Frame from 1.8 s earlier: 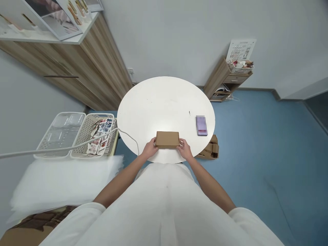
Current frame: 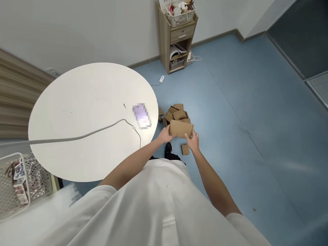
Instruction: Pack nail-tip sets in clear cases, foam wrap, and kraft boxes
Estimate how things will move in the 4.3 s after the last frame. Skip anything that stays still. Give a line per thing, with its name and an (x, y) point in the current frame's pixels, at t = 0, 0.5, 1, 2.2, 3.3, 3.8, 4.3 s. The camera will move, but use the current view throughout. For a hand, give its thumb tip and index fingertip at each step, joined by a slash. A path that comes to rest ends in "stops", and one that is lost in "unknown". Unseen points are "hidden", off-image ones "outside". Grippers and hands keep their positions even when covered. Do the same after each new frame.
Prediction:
left hand: (176, 136)/(173, 127) (172, 139)/(170, 132) (139, 152)/(139, 146) (89, 162)/(90, 159) (6, 235)/(4, 230) (28, 197)/(18, 194) (36, 194)/(23, 192)

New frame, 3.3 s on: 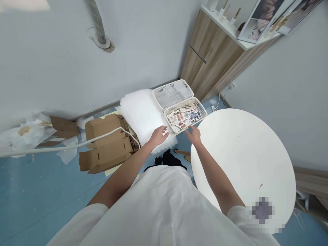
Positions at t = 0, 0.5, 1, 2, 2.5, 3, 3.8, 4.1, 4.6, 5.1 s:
card of reddish nail tips: hidden (179, 118) (180, 119) (190, 144) (215, 187) (241, 192) (228, 174) (222, 163) (205, 146) (201, 143)
left hand: (168, 133)/(168, 127) (176, 124)/(177, 116) (176, 125)/(176, 116) (188, 139)/(190, 135) (214, 180)/(214, 178) (234, 189)/(230, 187) (224, 169)/(221, 167) (219, 160)/(216, 160) (201, 145)/(201, 142) (194, 147)/(197, 141)
right hand: (187, 130)/(188, 127) (181, 120)/(181, 115) (182, 120)/(182, 115) (191, 150)/(193, 152) (223, 184)/(222, 179) (243, 203)/(241, 195) (233, 177)/(226, 171) (227, 164)/(224, 159) (200, 152)/(208, 147) (196, 150)/(203, 145)

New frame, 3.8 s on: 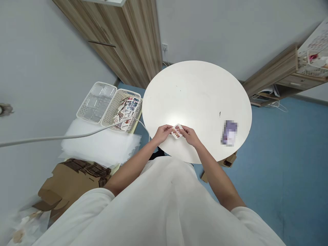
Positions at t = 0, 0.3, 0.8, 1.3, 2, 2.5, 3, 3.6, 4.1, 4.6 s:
card of reddish nail tips: (177, 131) (169, 126) (156, 123) (152, 123) (151, 116) stops
left hand: (173, 130)/(174, 129) (166, 126)/(166, 127) (152, 124)/(152, 121) (150, 130)/(150, 123) (148, 126)/(149, 120) (147, 125)/(149, 119) (146, 125)/(147, 118) (149, 142)/(148, 137) (117, 149)/(116, 144) (103, 144)/(104, 139)
right hand: (181, 131)/(177, 129) (172, 124)/(171, 121) (157, 130)/(162, 120) (153, 131)/(157, 122) (150, 127)/(153, 121) (150, 126)/(153, 119) (151, 127)/(153, 120) (152, 139)/(150, 129) (123, 149)/(119, 145) (116, 133)/(116, 130)

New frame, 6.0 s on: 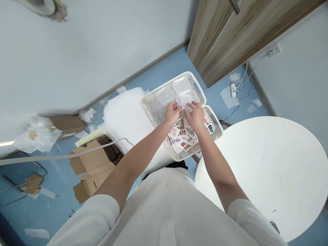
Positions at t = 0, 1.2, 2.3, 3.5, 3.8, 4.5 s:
clear hinged plastic case: (184, 100) (205, 213) (253, 234) (255, 242) (259, 245) (248, 233)
left hand: (181, 106)/(178, 102) (198, 229)/(204, 216) (256, 232)/(250, 220) (243, 245)/(257, 226) outside/(258, 229) (241, 229)/(238, 214)
right hand: (185, 110)/(186, 104) (212, 221)/(213, 208) (257, 244)/(253, 228) (246, 245)/(260, 240) outside/(262, 243) outside/(256, 234)

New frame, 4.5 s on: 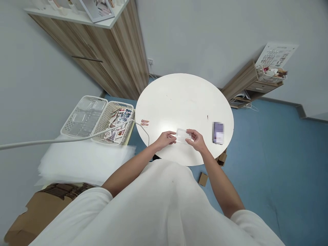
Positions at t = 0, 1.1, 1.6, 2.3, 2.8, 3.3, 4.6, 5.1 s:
card of reddish nail tips: (145, 123) (145, 123) (145, 123) (145, 123) (145, 123) (145, 123) (153, 128) (180, 141)
left hand: (177, 138)/(176, 134) (173, 144)/(174, 142) (173, 146)/(173, 142) (178, 141)/(179, 140) (174, 144)/(175, 141) (156, 139)/(156, 137) (149, 132)/(151, 123) (176, 146)/(179, 136)
right hand: (186, 139)/(187, 132) (185, 147)/(182, 143) (184, 148)/(187, 141) (187, 144)/(186, 139) (188, 146)/(189, 139) (174, 142)/(172, 136) (155, 135)/(158, 124) (182, 147)/(184, 138)

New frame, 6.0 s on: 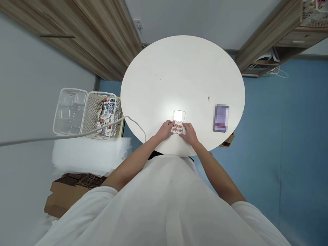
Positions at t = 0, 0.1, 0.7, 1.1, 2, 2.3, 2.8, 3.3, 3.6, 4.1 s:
card of reddish nail tips: (177, 128) (178, 128) (172, 132) (163, 136) (157, 139) (158, 141) (162, 144) (169, 140) (175, 138) (188, 137)
clear hinged plastic case: (178, 121) (178, 121) (174, 126) (164, 128) (159, 132) (161, 133) (165, 136) (169, 139) (175, 136) (188, 135)
left hand: (172, 134)/(176, 122) (173, 134)/(175, 121) (172, 130)/(167, 127) (161, 134)/(159, 130) (151, 137)/(154, 132) (152, 139)/(155, 133) (156, 142)/(159, 136) (162, 138)/(164, 132) (168, 137)/(169, 131) (178, 137)/(178, 131)
right hand: (180, 134)/(182, 123) (180, 135)/(182, 123) (176, 135)/(178, 127) (169, 138)/(171, 129) (164, 141)/(168, 132) (170, 137)/(171, 131) (171, 138)/(174, 130) (178, 139)/(177, 133) (184, 142)/(184, 134) (194, 142)/(196, 135)

